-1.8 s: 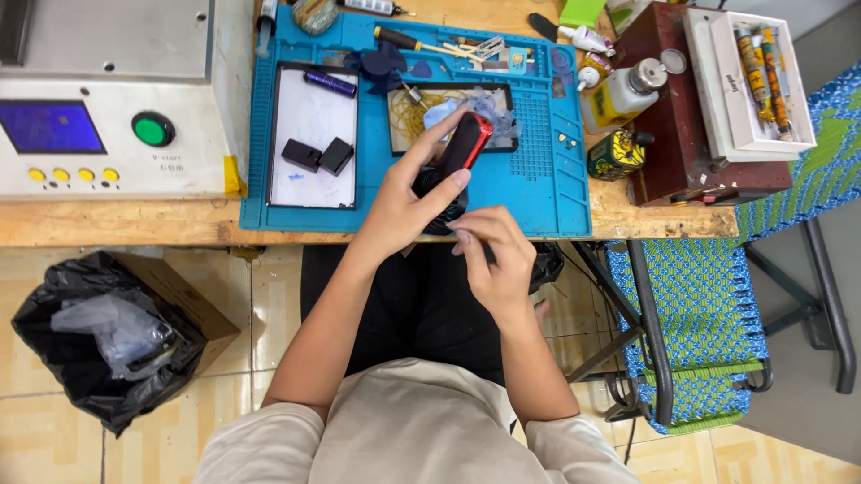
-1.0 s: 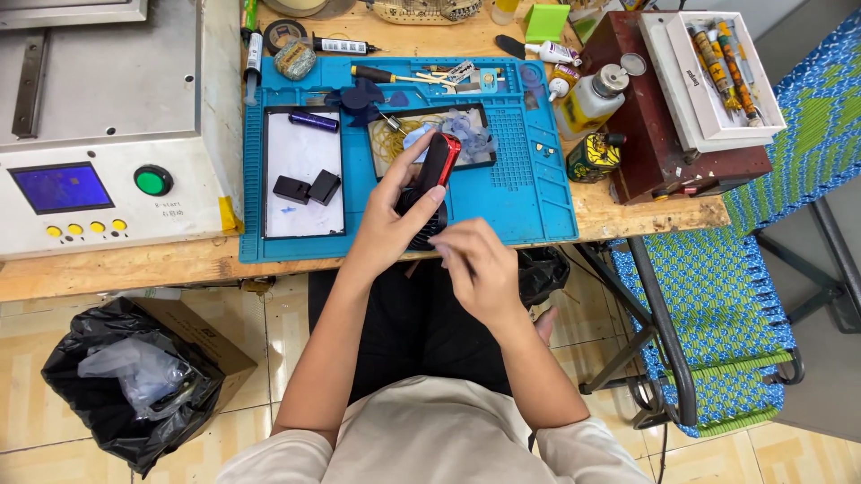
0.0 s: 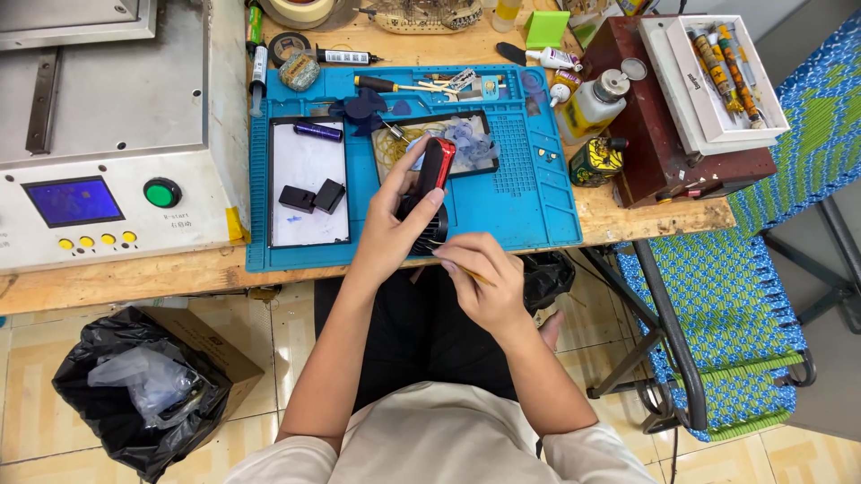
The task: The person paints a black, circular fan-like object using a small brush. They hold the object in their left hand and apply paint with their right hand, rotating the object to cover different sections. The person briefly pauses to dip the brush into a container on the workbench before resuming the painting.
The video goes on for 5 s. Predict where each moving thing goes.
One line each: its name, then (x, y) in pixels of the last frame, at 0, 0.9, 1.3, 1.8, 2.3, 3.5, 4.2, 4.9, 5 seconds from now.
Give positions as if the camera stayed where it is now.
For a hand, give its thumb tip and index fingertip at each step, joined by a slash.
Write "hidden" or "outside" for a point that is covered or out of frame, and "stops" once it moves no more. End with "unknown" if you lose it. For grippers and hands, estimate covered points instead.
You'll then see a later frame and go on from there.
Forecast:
thin yellow-handled brush tool: (467, 270) (476, 239) (471, 231) (457, 257) (446, 247) (463, 260) (468, 239) (473, 253) (468, 253)
right hand: (443, 255)/(434, 251) (460, 234)/(445, 238) (454, 229)/(440, 235) (442, 244)/(436, 242) (447, 240)/(437, 240) (447, 245)/(436, 242) (457, 231)/(444, 236) (457, 241)/(446, 239) (452, 237)/(439, 236)

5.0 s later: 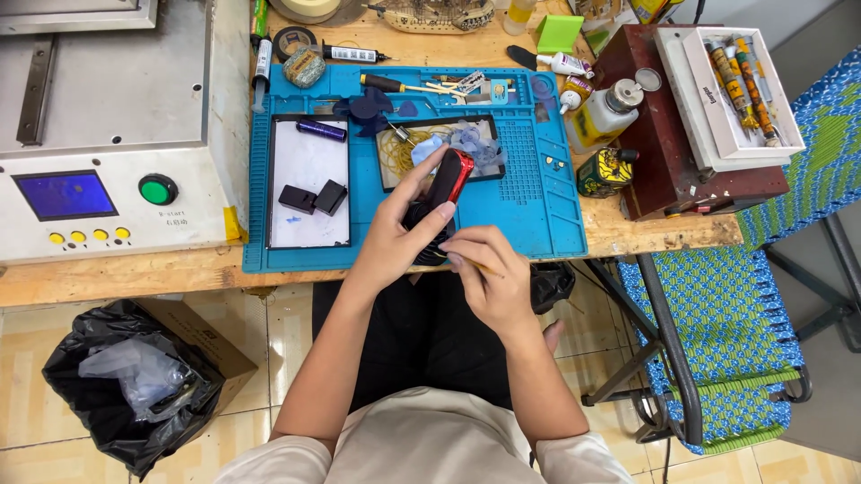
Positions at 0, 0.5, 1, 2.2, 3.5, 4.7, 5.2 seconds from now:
thin yellow-handled brush tool: (474, 263) (499, 260) (485, 236) (484, 226) (489, 234) (482, 228) (485, 211)
right hand: (458, 246)/(444, 245) (482, 247)/(467, 242) (466, 232)/(451, 238) (463, 226)/(451, 233) (469, 232)/(457, 237) (462, 224)/(451, 229) (467, 217)/(455, 225)

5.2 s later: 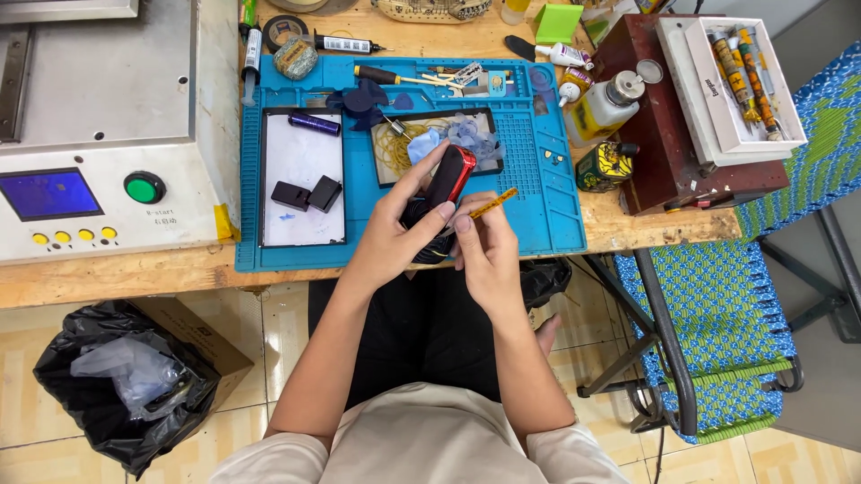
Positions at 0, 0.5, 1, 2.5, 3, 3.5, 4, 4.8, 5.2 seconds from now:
black and red handheld fan: (439, 202) (437, 199) (435, 201) (455, 203) (455, 202) (451, 199) (467, 188) stops
thin yellow-handled brush tool: (484, 208) (481, 209) (480, 213) (484, 206) (486, 204) (483, 205) (499, 195) (505, 218) (505, 218)
black glue tube with white label: (346, 44) (346, 44) (346, 44) (346, 44) (330, 36) (312, 26) (289, 14) stops
left hand: (453, 204)/(447, 138) (451, 204)/(443, 139) (450, 206)/(442, 139) (331, 35)/(341, 23) unknown
right hand: (466, 214)/(453, 222) (458, 214)/(447, 223) (459, 218)/(448, 226) (469, 211)/(453, 187) (469, 210)/(458, 186) (466, 208)/(456, 183) (479, 202)/(489, 189) (517, 26)/(519, 30) (466, 16)/outside

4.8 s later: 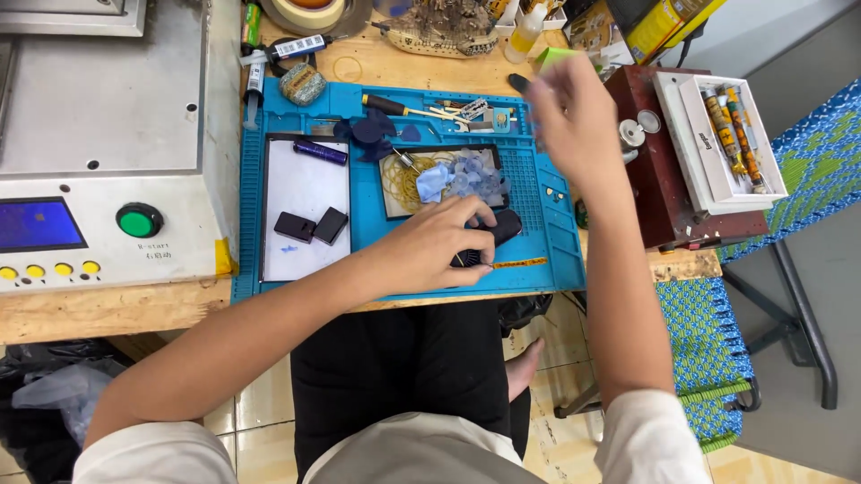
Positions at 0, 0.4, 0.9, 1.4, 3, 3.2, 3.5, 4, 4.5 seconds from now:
right hand: (533, 82)/(534, 86) (471, 59)/(504, 1) (454, 55)/(482, 8) (455, 59)/(487, 24) (495, 73)/(490, 78) (500, 70)/(502, 81) (536, 64)/(524, 62) (538, 114)/(521, 118) (503, 271)/(506, 258)

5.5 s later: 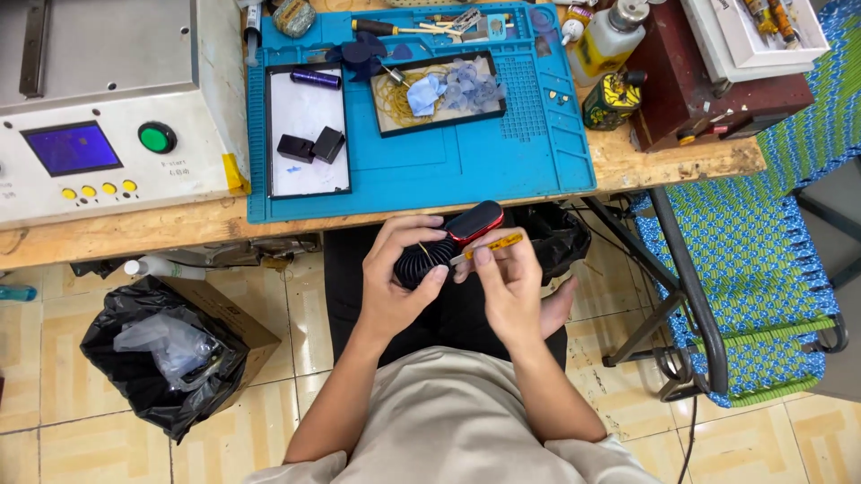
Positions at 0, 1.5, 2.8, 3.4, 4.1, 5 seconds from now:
black and red handheld fan: (447, 246) (460, 197) (461, 203) stops
thin yellow-handled brush tool: (490, 246) (521, 224) (486, 220) (477, 224) (489, 247) (515, 208)
left hand: (450, 264)/(442, 233) (453, 210)/(446, 181) stops
right hand: (486, 249)/(484, 243) (524, 220)/(503, 215) (491, 225)/(486, 214) (478, 228)/(471, 219) (474, 227)/(468, 216) (512, 207)/(492, 207)

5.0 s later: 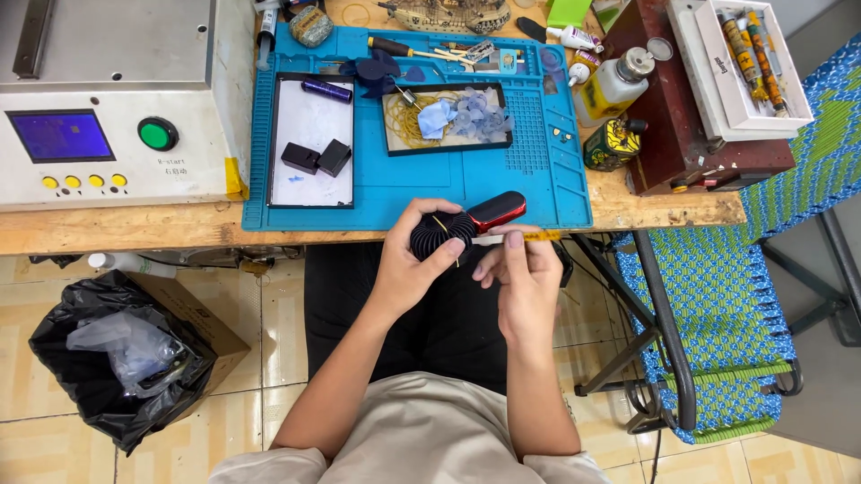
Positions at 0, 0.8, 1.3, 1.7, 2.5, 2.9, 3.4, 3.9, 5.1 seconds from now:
right hand: (517, 235)/(496, 233) (510, 229)/(508, 227) (516, 238)/(517, 233) (510, 230)/(502, 230) (511, 233)/(500, 238) (515, 234)/(506, 241) (509, 243)/(500, 249) (505, 231)/(494, 240) (497, 243)/(490, 240)

